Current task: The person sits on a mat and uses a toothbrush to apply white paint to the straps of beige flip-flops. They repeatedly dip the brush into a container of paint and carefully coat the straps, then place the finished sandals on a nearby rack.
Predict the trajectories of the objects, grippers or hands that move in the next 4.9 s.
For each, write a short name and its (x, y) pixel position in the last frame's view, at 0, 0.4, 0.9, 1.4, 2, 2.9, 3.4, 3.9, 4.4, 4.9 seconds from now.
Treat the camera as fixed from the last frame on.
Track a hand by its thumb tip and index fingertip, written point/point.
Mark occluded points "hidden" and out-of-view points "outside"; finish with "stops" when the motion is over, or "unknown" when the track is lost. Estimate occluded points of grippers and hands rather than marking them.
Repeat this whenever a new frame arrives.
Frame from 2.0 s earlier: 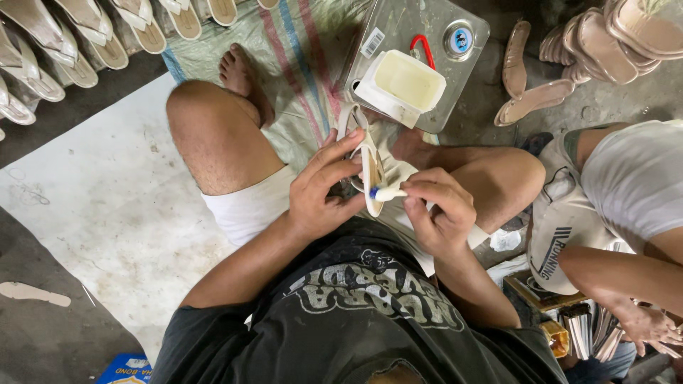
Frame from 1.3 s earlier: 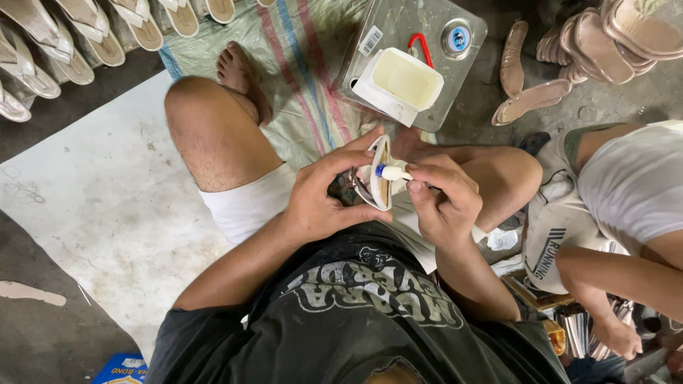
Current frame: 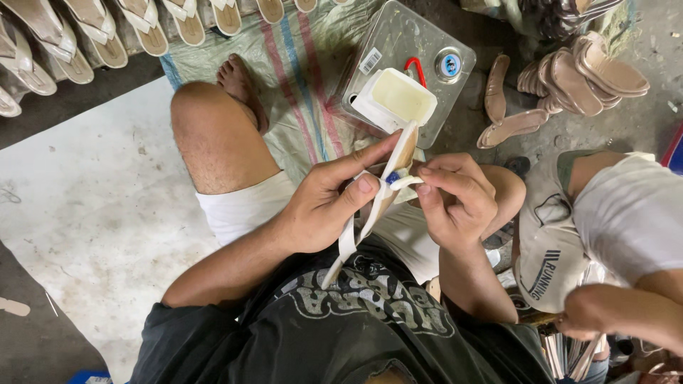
white and blue toothbrush: (419, 179) (414, 182) (418, 187) (405, 176) (407, 198) (436, 121) (417, 157) (420, 165) (405, 183) (400, 187)
beige sandal with white straps: (378, 201) (378, 196) (377, 190) (371, 187) (344, 124) (336, 126) (381, 163) (386, 161) (382, 134) (371, 130)
left hand: (372, 182)/(394, 137) (368, 166)/(385, 124) (365, 165)/(378, 118) (346, 155)/(369, 124) (291, 113)/(336, 86) (314, 134)/(350, 150) (356, 176)/(384, 167) (357, 177)/(389, 178) (352, 174)/(380, 186) (346, 171)/(372, 139)
right hand: (420, 180)/(426, 173) (416, 181)/(422, 173) (421, 188)/(426, 180) (416, 178)/(417, 168) (378, 209)/(378, 185) (447, 129)/(443, 121) (422, 164)/(425, 153) (424, 167)/(429, 160) (408, 185)/(412, 180) (402, 189)/(407, 183)

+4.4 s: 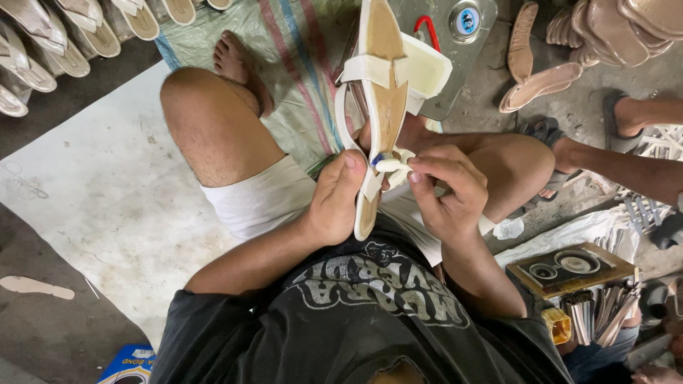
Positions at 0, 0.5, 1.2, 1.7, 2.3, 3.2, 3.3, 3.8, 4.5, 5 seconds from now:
white and blue toothbrush: (408, 166) (403, 171) (403, 172) (399, 189) (408, 215) (438, 92) (432, 84) (431, 135) (403, 190) (431, 150)
beige sandal with white straps: (380, 112) (367, 109) (360, 108) (345, 102) (346, 100) (364, 113) (354, 119) (352, 126) (372, 132) (399, 165)
left hand: (349, 161)/(382, 170) (341, 158)/(370, 118) (338, 154)/(361, 108) (331, 157)/(344, 102) (323, 135)/(338, 87) (372, 151)/(343, 104) (367, 153)/(334, 109) (356, 147)/(336, 147) (373, 155)/(360, 150) (387, 201)/(392, 152)
right hand: (412, 168)/(416, 162) (405, 173)/(410, 166) (410, 174)/(413, 167) (405, 192)/(406, 183) (401, 217)/(407, 203) (443, 100)/(444, 87) (437, 92)/(434, 82) (439, 141)/(435, 129) (404, 197)/(407, 188) (433, 162)/(438, 149)

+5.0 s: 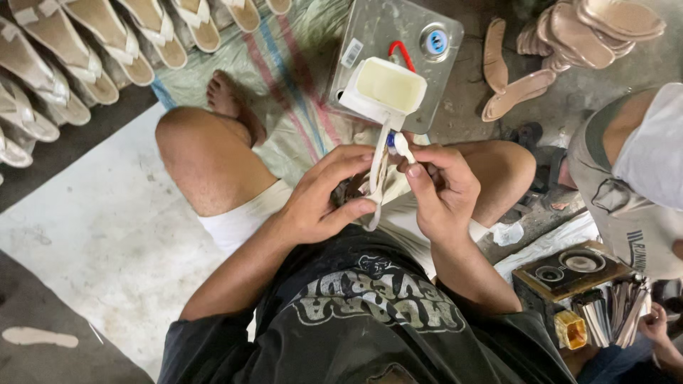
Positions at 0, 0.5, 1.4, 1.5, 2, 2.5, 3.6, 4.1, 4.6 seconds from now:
white and blue toothbrush: (410, 157) (408, 166) (420, 202) (457, 195) (392, 166) (393, 186) (384, 213) (380, 225) (411, 130)
beige sandal with white straps: (379, 171) (372, 186) (362, 193) (353, 191) (355, 177) (356, 177) (345, 155) (336, 149) (341, 133)
left hand: (371, 206)/(371, 159) (359, 208)/(372, 156) (345, 187)/(372, 148) (338, 162)/(359, 150) (337, 168)/(357, 171) (337, 171)/(357, 174) (324, 152)/(343, 157) (314, 145)/(338, 148) (304, 145)/(321, 114)
right hand: (412, 168)/(416, 156) (406, 173)/(414, 162) (427, 203)/(423, 191) (459, 200)/(447, 186) (397, 167)/(399, 162) (399, 182)/(401, 177) (388, 209)/(389, 204) (385, 221)/(386, 215) (394, 158)/(388, 138)

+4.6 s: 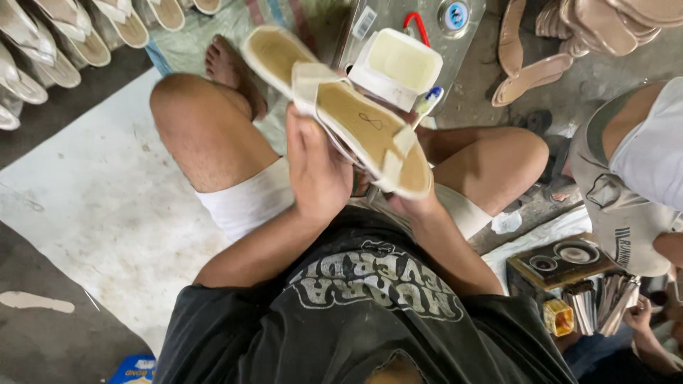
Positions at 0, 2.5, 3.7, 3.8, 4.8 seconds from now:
white and blue toothbrush: (419, 115) (454, 78) (413, 153) (426, 126) (421, 163)
beige sandal with white straps: hidden hidden (335, 150) (337, 150) (383, 140)
left hand: (310, 126)/(328, 92) outside (320, 149)/(316, 101) (332, 159)/(315, 104) (393, 177)/(379, 149)
right hand: (400, 144)/(394, 123) (427, 95)/(438, 95) (392, 179)/(413, 154) (431, 145)/(443, 125) (429, 174)/(428, 161)

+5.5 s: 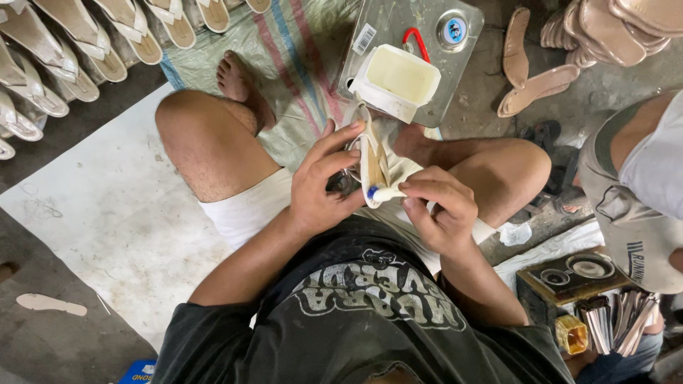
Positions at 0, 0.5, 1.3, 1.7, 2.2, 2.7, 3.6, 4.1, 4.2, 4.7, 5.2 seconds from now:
white and blue toothbrush: (400, 191) (409, 190) (416, 185) (418, 172) (410, 176) (419, 176) (391, 177) (426, 165) (420, 160) (429, 88) (422, 144)
beige sandal with white straps: (370, 160) (377, 162) (377, 181) (372, 189) (368, 190) (368, 181) (350, 159) (355, 93) (352, 92) (330, 123) (371, 138)
left hand: (378, 188)/(355, 158) (385, 201)/(368, 150) (373, 213)/(381, 143) (364, 192)/(387, 138) (354, 162)/(376, 115) (354, 157)/(373, 106) (309, 123)/(344, 83) (321, 134)/(354, 92) (334, 138)/(361, 101) (328, 138)/(344, 137) (351, 164)/(366, 169)
right hand: (406, 192)/(406, 184) (412, 190)/(414, 184) (420, 183)/(423, 179) (421, 174)/(426, 166) (414, 171)/(418, 165) (425, 175)/(428, 165) (402, 176)/(401, 166) (389, 186)/(391, 157) (390, 182)/(390, 154) (436, 93)/(431, 83) (428, 153)/(430, 140)

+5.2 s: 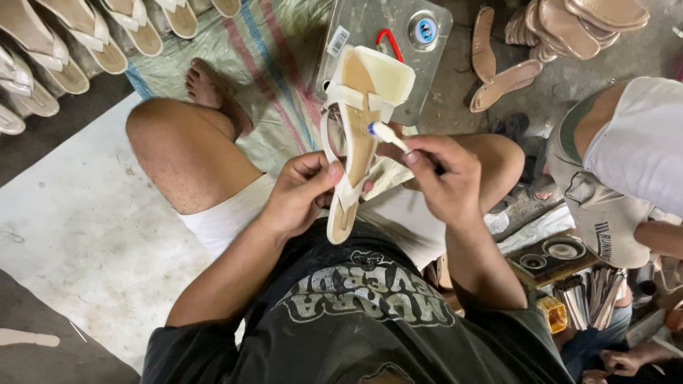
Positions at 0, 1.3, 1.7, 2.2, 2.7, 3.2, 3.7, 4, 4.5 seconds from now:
white and blue toothbrush: (403, 146) (396, 175) (391, 191) (396, 176) (394, 188) (394, 226) (446, 145) (404, 95) (413, 145)
beige sandal with white straps: (353, 142) (347, 122) (325, 114) (330, 115) (317, 107) (324, 112) (359, 134) (338, 131) (328, 138)
left hand: (335, 168)/(350, 172) (343, 176)/(356, 176) (329, 161)/(345, 167) (344, 171)/(355, 176) (337, 161)/(347, 167) (320, 139)/(341, 132) (363, 158)/(350, 139) (351, 164)/(322, 130) (338, 163)/(316, 161)
right hand: (410, 155)/(410, 143) (400, 176)/(403, 169) (395, 190)/(398, 184) (402, 179)/(403, 171) (400, 191)/(402, 184) (372, 200)/(395, 187) (413, 153)/(420, 143) (411, 105)/(408, 95) (422, 148)/(417, 137)

